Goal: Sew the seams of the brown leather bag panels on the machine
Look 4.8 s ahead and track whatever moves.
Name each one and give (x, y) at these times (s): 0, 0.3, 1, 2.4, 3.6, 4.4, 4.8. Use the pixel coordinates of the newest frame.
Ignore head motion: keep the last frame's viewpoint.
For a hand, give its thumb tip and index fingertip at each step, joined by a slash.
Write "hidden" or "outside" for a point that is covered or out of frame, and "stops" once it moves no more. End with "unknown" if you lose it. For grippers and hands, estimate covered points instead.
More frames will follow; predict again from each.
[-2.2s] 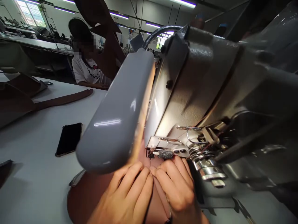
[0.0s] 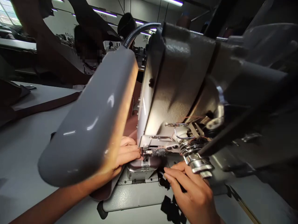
brown leather bag panel with seam: (114, 174) (111, 165) (111, 165) (120, 145) (106, 162) (108, 160) (107, 159)
left hand: (128, 152)/(142, 157) (150, 199)/(159, 198) (159, 193)/(164, 201) (131, 169)/(145, 164) (129, 155)/(144, 158) (128, 154)/(142, 157) (128, 152)/(140, 157)
right hand: (170, 172)/(165, 171) (178, 181)/(172, 177) (171, 182)/(168, 183) (172, 182)/(166, 183) (168, 191)/(164, 194) (168, 184)/(169, 187) (168, 187)/(165, 188)

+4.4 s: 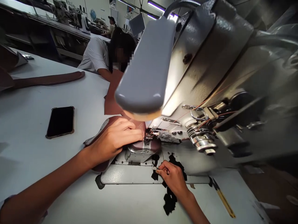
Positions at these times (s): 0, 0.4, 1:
brown leather bag panel with seam: (111, 138) (110, 137) (118, 130)

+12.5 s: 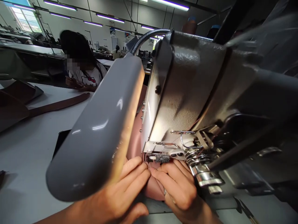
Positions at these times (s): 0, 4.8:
brown leather bag panel with seam: (147, 180) (134, 142)
left hand: (147, 201)/(151, 174) (2, 211)/outside

